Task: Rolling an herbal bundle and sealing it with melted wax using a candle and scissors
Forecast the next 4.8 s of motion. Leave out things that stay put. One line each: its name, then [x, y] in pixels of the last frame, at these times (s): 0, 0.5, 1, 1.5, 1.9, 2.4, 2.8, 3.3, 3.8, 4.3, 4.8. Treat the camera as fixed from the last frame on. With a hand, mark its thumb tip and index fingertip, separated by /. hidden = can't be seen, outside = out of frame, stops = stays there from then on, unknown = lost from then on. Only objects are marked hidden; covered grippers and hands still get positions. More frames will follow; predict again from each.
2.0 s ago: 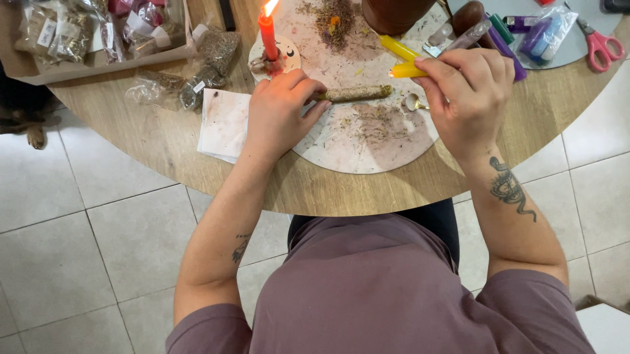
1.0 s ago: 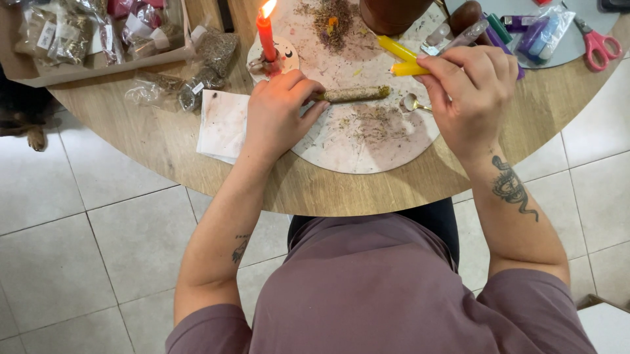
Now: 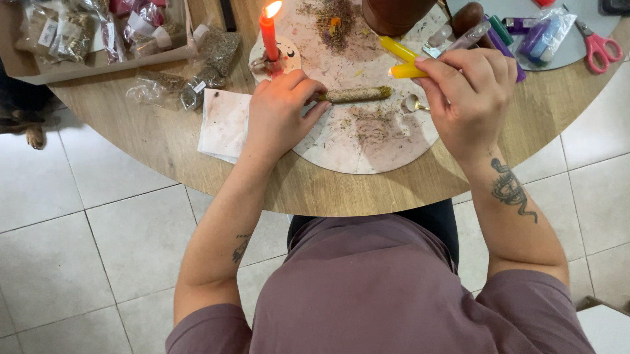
lit yellow candle: [414, 70] [414, 71] [412, 71] [410, 70] [407, 69] [406, 70] [403, 71] [403, 71] [400, 70] [396, 70] [394, 70]
right hand: [413, 66]/[422, 59] [414, 64]/[422, 60] [413, 65]/[420, 58] [411, 64]/[417, 57] [406, 64]/[413, 57] [404, 65]/[412, 58] [402, 65]/[410, 58] [401, 66]/[411, 57] [400, 64]/[407, 57] [395, 65]/[402, 58] [391, 64]/[399, 59]

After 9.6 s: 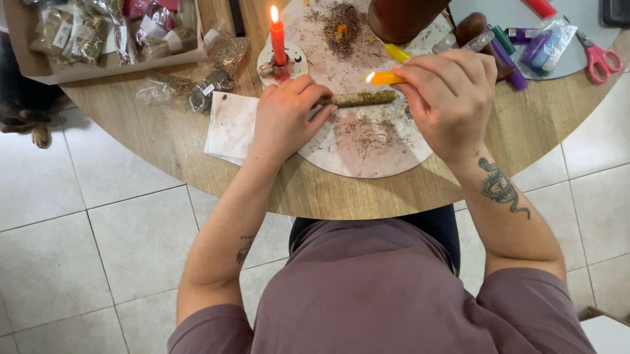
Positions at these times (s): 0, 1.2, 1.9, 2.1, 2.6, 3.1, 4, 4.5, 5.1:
lit yellow candle: [392, 77] [386, 78] [381, 76] [381, 76] [379, 76] [377, 77] [375, 78] stops
right hand: [392, 70]/[400, 67] [387, 66]/[393, 68] [383, 65]/[388, 66] [385, 66]/[387, 67] [381, 66]/[384, 65] [378, 65]/[383, 66] [375, 68]/[381, 68] stops

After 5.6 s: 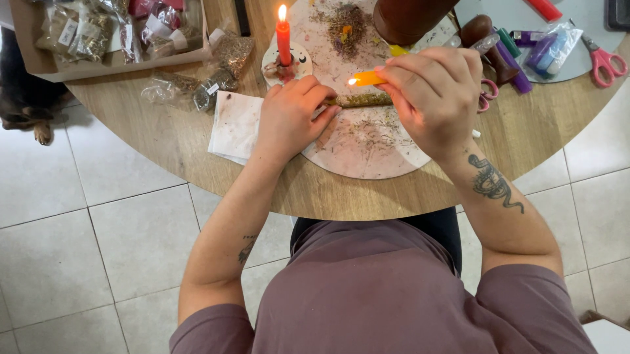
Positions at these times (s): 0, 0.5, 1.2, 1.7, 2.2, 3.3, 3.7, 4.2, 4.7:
lit yellow candle: [374, 78] [376, 78] [375, 78] [371, 78] [369, 78] [365, 77] [366, 78] [368, 78] [387, 75]
left hand: [336, 108]/[329, 98] [336, 107]/[329, 99] [337, 107]/[329, 99] [336, 106]/[330, 99] [337, 107]/[330, 98] [336, 108]/[328, 99] [337, 109]/[327, 98] [330, 101]/[323, 100] [328, 98]/[322, 98]
right hand: [375, 68]/[381, 68] [378, 69]/[382, 68] [377, 68]/[382, 69] [373, 68]/[375, 68] [371, 68]/[375, 68] [365, 69]/[370, 68] [366, 68]/[372, 69] [369, 69]/[373, 69] [389, 66]/[395, 66]

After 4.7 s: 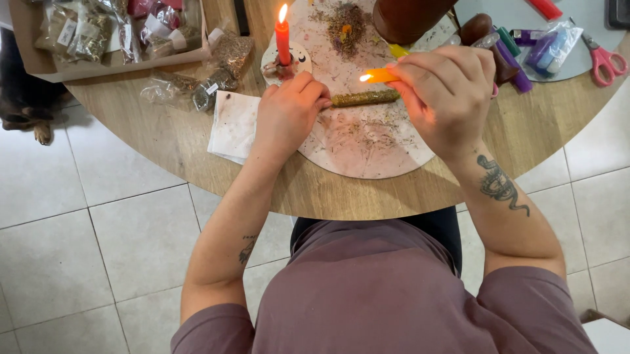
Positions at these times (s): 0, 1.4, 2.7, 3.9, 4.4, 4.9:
lit yellow candle: [386, 75] [420, 70] [435, 70] [423, 79] [417, 78] [398, 79]
right hand: [389, 65]/[394, 65] [418, 62]/[430, 61] [435, 65]/[450, 61] [420, 73]/[435, 70] [415, 71]/[430, 67] [398, 73]/[409, 71]

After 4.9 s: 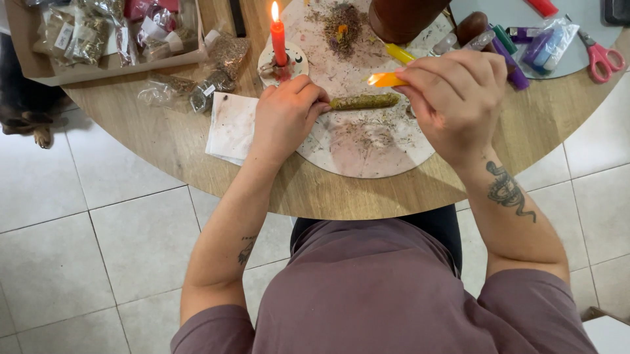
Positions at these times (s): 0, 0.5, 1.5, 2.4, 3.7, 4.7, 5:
lit yellow candle: [393, 79] [377, 79] [366, 79] [365, 78] [381, 79] stops
right hand: [393, 72]/[404, 70] [381, 69]/[386, 69] [365, 69]/[374, 70] [364, 69]/[373, 69] [383, 68]/[392, 69] [378, 67]/[386, 69] [379, 68]/[387, 70]

